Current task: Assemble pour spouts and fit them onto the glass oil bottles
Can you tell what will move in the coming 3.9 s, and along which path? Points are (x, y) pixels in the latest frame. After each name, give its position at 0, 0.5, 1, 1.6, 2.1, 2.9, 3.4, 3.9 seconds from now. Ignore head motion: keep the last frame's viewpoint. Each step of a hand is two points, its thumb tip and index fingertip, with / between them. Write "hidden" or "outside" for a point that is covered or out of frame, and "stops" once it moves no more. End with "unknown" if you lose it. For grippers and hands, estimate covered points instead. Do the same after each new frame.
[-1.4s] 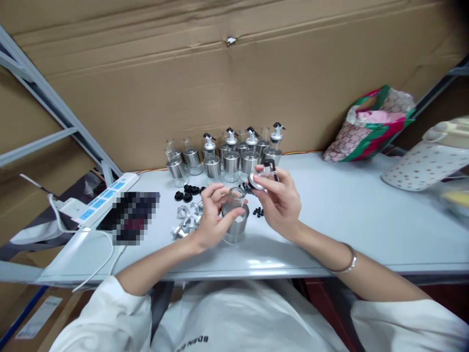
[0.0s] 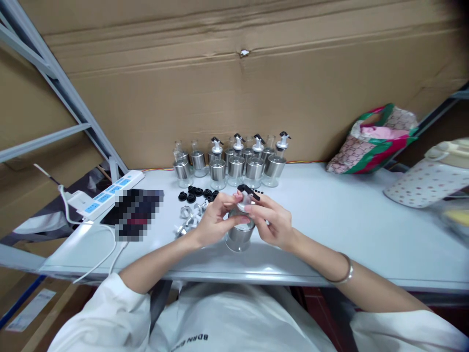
glass oil bottle with steel sleeve: (240, 231) (197, 159) (200, 171) stops
assembled silver and black pour spout: (246, 198) (185, 131) (194, 149) stops
silver pour spout body: hidden hidden hidden hidden (223, 210) (237, 224) (240, 217) (237, 215)
left hand: (247, 222)/(238, 206) (197, 143)/(182, 134) (203, 156)/(191, 151) (216, 207)/(209, 201) (225, 207)/(219, 213) (241, 222)/(234, 227) (240, 214)/(242, 224) (234, 210)/(241, 224)
right hand: (252, 215)/(244, 208) (257, 207)/(264, 192) (250, 208)/(244, 201) (245, 207)/(237, 210) (244, 212)/(239, 207) (235, 219)/(235, 220) (238, 207)/(239, 212) (255, 210)/(255, 212)

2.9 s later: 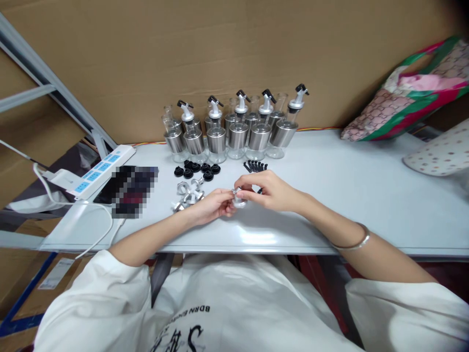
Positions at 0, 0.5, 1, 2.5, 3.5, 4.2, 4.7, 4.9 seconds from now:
left hand: (242, 197)/(235, 202) (242, 188)/(244, 198) (235, 184)/(242, 199) (239, 191)/(242, 207) (238, 194)/(241, 208) (236, 196)/(245, 205) (238, 197)/(251, 204) (239, 199)/(253, 203)
right hand: (237, 194)/(236, 195) (239, 181)/(240, 187) (258, 184)/(257, 186) (244, 181)/(246, 179) (242, 179)/(248, 183) (248, 186)/(243, 182) (247, 185)/(231, 181) (248, 187)/(237, 189)

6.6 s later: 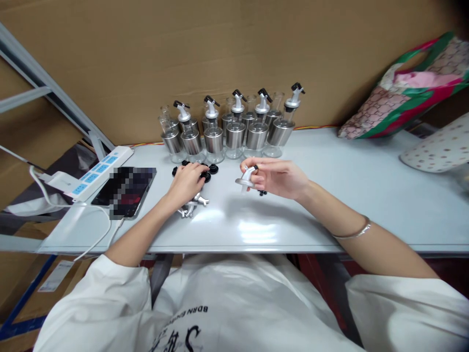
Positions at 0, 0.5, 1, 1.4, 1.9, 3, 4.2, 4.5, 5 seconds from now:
silver pour spout body: (246, 179) (246, 176) (239, 175) (237, 175) (236, 174) (239, 174) (237, 175) (234, 180) (234, 182)
black ribbed rubber stopper: hidden (223, 177) (231, 183) (231, 181) (228, 179) (232, 179) (232, 179) (231, 185) (233, 187)
left hand: (203, 177)/(209, 170) (220, 177)/(221, 172) (229, 184)/(228, 181) (229, 183)/(228, 179) (227, 181)/(225, 179) (229, 180)/(221, 181) (230, 182)/(224, 178) (233, 189)/(221, 180) (237, 195)/(227, 181)
right hand: (253, 168)/(244, 171) (254, 165)/(246, 168) (253, 169)/(244, 165) (251, 170)/(242, 166) (251, 169)/(242, 165) (245, 176)/(239, 174) (237, 183)/(232, 176) (235, 189)/(229, 182) (235, 194)/(230, 187)

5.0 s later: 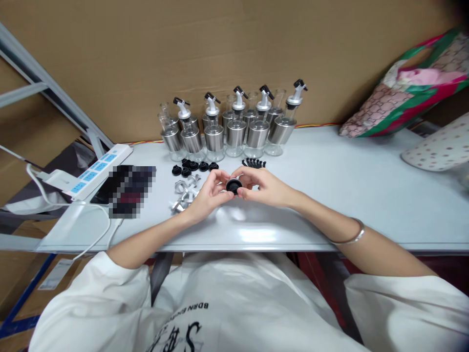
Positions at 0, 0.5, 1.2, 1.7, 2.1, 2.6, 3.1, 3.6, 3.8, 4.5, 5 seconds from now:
silver pour spout body: (234, 180) (233, 182) (235, 180) (234, 187) (233, 190) (234, 191) (234, 189) (235, 188) (234, 180) (232, 178) (236, 184)
black ribbed rubber stopper: (234, 186) (233, 189) (234, 186) (233, 194) (233, 197) (234, 197) (234, 195) (235, 194) (235, 188) (233, 188) (236, 195)
left hand: (238, 194)/(227, 180) (237, 196)/(225, 182) (236, 193)/(226, 182) (236, 200)/(228, 189) (234, 205)/(226, 194) (237, 204)/(226, 194) (235, 201)/(228, 191) (234, 199)/(229, 189) (236, 197)/(230, 185) (237, 195)/(234, 181) (238, 201)/(237, 187)
right hand: (236, 192)/(231, 186) (237, 193)/(226, 188) (239, 193)/(231, 186) (238, 200)/(238, 193) (239, 203)/(238, 197) (240, 204)/(239, 199) (239, 198)/(236, 194) (241, 199)/(236, 195) (241, 196)/(241, 187) (242, 176)/(235, 174) (268, 166)/(271, 169)

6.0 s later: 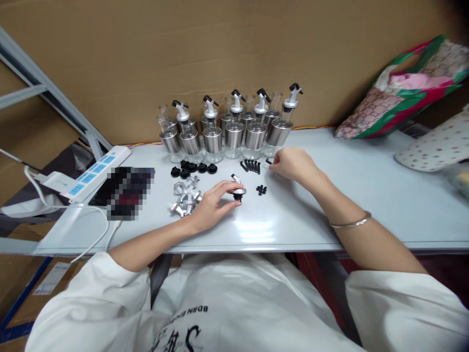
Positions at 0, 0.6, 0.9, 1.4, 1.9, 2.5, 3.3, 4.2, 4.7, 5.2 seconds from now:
black spout lever: (270, 161) (242, 178) (243, 179) (241, 178) (242, 178) (241, 177) (236, 180) stops
left hand: (240, 203)/(245, 188) (243, 205)/(246, 194) (243, 207)/(248, 195) (243, 207)/(244, 191) (243, 206)/(244, 191) (241, 205)/(242, 189) (238, 204)/(242, 195) (238, 204)/(245, 192) (238, 204)/(243, 193) (231, 195)/(236, 191)
right hand: (274, 166)/(275, 168) (243, 179)/(253, 183) (243, 181)/(253, 186) (242, 183)/(254, 189) (245, 184)/(256, 189) (240, 187)/(255, 199) (236, 185)/(242, 203) (238, 181)/(242, 199) (234, 185)/(235, 196) (233, 183)/(225, 188)

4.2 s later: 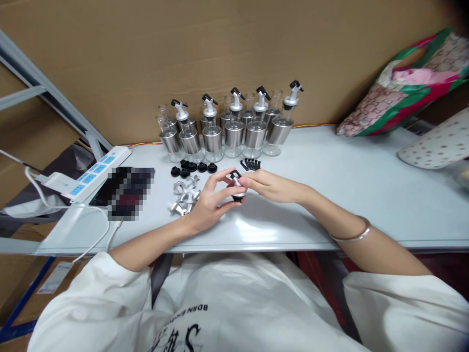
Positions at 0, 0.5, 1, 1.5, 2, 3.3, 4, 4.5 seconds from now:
silver pour spout body: (237, 186) (239, 190) (241, 191) (240, 191) (240, 185) (243, 186) (244, 183) (247, 186)
black ribbed rubber stopper: (237, 198) (237, 200) (246, 197) hidden hidden (254, 189) (256, 186) (258, 188)
black spout lever: (235, 174) (236, 178) (236, 177) (236, 184) (235, 179) (233, 182) (234, 183) (239, 187)
left hand: (238, 203)/(245, 191) (238, 203)/(243, 193) (231, 194)/(236, 190) (231, 190)/(240, 181) (230, 187)/(237, 179) (232, 192)/(233, 182) (231, 192)/(231, 187) (228, 194)/(231, 185)
right hand: (237, 181)/(242, 198) (234, 185)/(235, 196) (233, 183)/(225, 188) (232, 189)/(235, 192) (232, 191)/(235, 179) (239, 190)/(239, 185) (235, 191)/(230, 181) (231, 195)/(238, 185)

